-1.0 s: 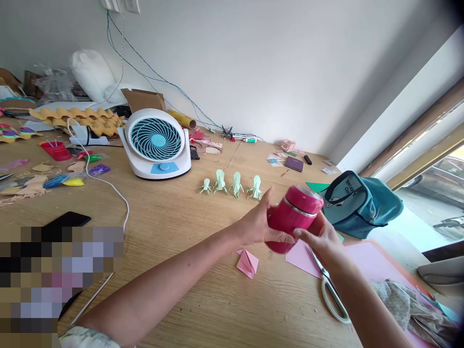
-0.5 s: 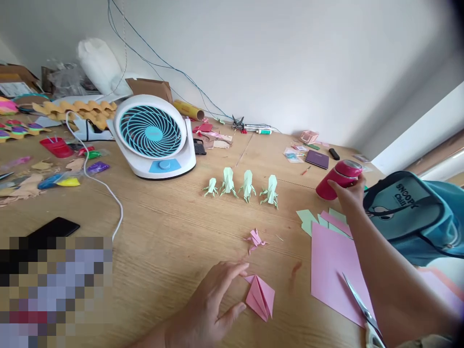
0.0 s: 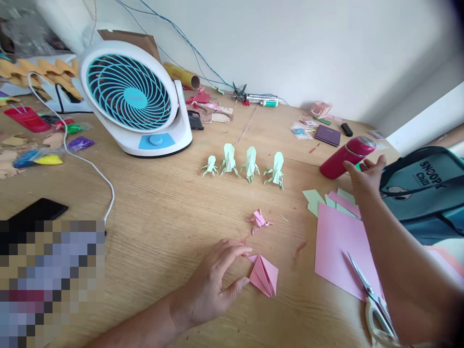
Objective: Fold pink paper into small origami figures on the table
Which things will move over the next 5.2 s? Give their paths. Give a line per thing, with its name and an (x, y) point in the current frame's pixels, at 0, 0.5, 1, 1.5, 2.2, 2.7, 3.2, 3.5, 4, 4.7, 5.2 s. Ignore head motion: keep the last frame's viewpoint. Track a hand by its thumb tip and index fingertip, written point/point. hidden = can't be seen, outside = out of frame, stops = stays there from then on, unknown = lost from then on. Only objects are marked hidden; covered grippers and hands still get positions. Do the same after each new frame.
partly folded pink origami paper: (264, 276) (266, 277) (261, 295) (263, 305) (275, 299) (273, 297) (273, 303) (272, 299) (273, 302) (281, 297) (276, 305)
left hand: (246, 276)/(253, 253) (248, 287)/(266, 278) (248, 310)/(263, 304) (254, 317)/(258, 315) (284, 298)/(277, 297) (281, 297)/(267, 301) (285, 309)/(271, 306) (284, 304)/(272, 298) (291, 315)/(279, 293) (291, 328)/(286, 312) (278, 329)/(274, 310)
right hand: (345, 158)/(375, 148) (284, 280)/(274, 272) (278, 313)/(263, 306) (267, 311)/(272, 308) (285, 312)/(284, 301) (281, 306)/(284, 314) (284, 311)/(285, 321) (292, 312)/(286, 321) (291, 324)/(283, 326) (299, 321)/(294, 327) (293, 336)/(286, 334)

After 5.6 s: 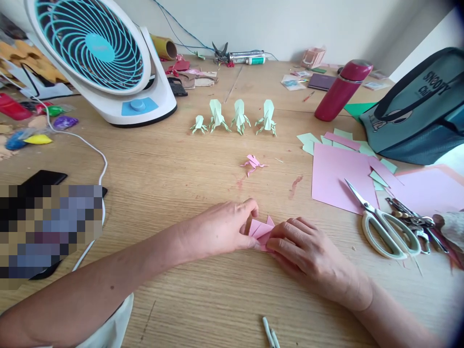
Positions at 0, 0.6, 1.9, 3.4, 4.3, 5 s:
left hand: (255, 237)/(255, 226) (250, 242)/(254, 254) (254, 239)/(255, 241) (243, 249)/(262, 243) (245, 252)/(267, 243) (241, 252)/(271, 243)
right hand: (274, 249)/(268, 251) (274, 250)/(269, 253) (269, 236)/(270, 245) (268, 234)/(266, 241) (279, 232)/(273, 238) (287, 257)/(269, 246)

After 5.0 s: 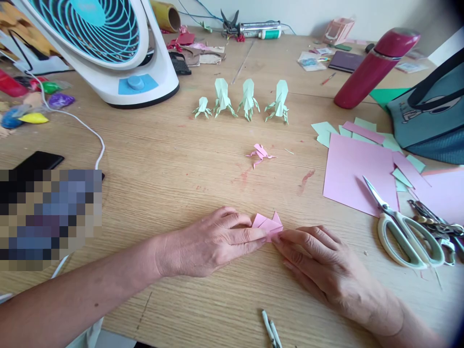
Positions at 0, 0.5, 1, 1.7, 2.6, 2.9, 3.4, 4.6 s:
partly folded pink origami paper: (268, 226) (268, 226) (267, 224) (267, 225) (268, 226) (267, 228) (268, 228) (268, 241)
left hand: (242, 249)/(275, 243) (245, 252)/(276, 242) (249, 266)/(270, 243) (255, 275)/(273, 243) (250, 261)/(268, 243) (249, 261)/(267, 243) (248, 263)/(267, 243) (251, 258)/(271, 256)
right hand: (291, 258)/(272, 245) (291, 261)/(270, 245) (283, 259)/(269, 237) (290, 261)/(272, 244) (290, 259)/(275, 246) (289, 258)/(269, 241) (285, 267)/(268, 246) (287, 260)/(273, 246)

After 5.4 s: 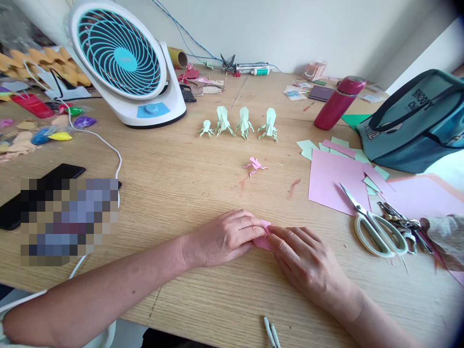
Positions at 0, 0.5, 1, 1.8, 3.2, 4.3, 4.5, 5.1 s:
partly folded pink origami paper: (263, 236) (273, 239) (269, 236) stops
left hand: (257, 244)/(272, 236) (268, 242)/(271, 242) (265, 244)/(265, 245) (263, 244)/(268, 249) (266, 248)/(271, 250) (260, 249)/(268, 245) (253, 257)/(269, 246) (252, 260)/(269, 249)
right hand: (276, 249)/(266, 239) (277, 249)/(275, 247) (279, 250)/(277, 259) (284, 249)/(284, 257) (281, 252)/(277, 258) (283, 250)/(273, 254) (283, 251)/(275, 256) (291, 253)/(272, 243)

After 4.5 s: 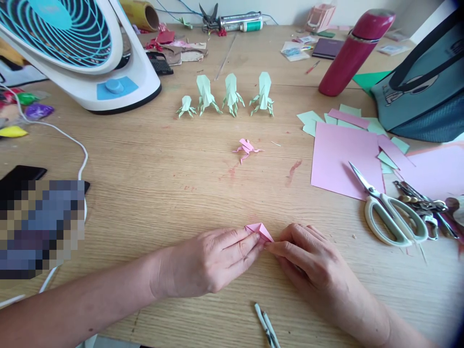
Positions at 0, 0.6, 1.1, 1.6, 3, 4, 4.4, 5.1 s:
partly folded pink origami paper: (261, 233) (261, 237) (262, 236) (261, 236) (262, 236) (261, 236) (259, 238) (261, 260)
left hand: (245, 261)/(263, 246) (244, 264)/(264, 249) (246, 269)/(265, 250) (245, 281)/(264, 250) (244, 279)/(270, 248) (243, 298)/(270, 245) (245, 291)/(268, 244) (247, 321)/(270, 261)
right hand: (280, 251)/(271, 257) (289, 253)/(266, 244) (293, 259)/(266, 244) (293, 271)/(269, 257) (297, 272)/(285, 272) (275, 279)/(266, 252) (270, 283)/(262, 255) (293, 252)/(278, 246)

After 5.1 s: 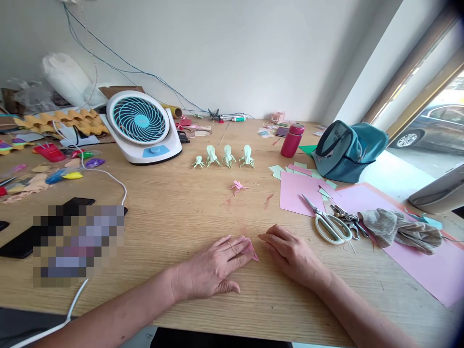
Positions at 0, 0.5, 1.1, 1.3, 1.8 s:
partly folded pink origami paper: (250, 251) (240, 292) (227, 324) (241, 272) (261, 198)
left hand: (242, 296)/(256, 252) (232, 332)/(246, 299) (224, 344)/(240, 343) (260, 253)/(262, 260) (260, 190)/(253, 192)
right hand: (269, 243)/(261, 243) (266, 243)/(258, 245) (266, 246)/(257, 246) (269, 241)/(258, 240) (273, 221)/(265, 216)

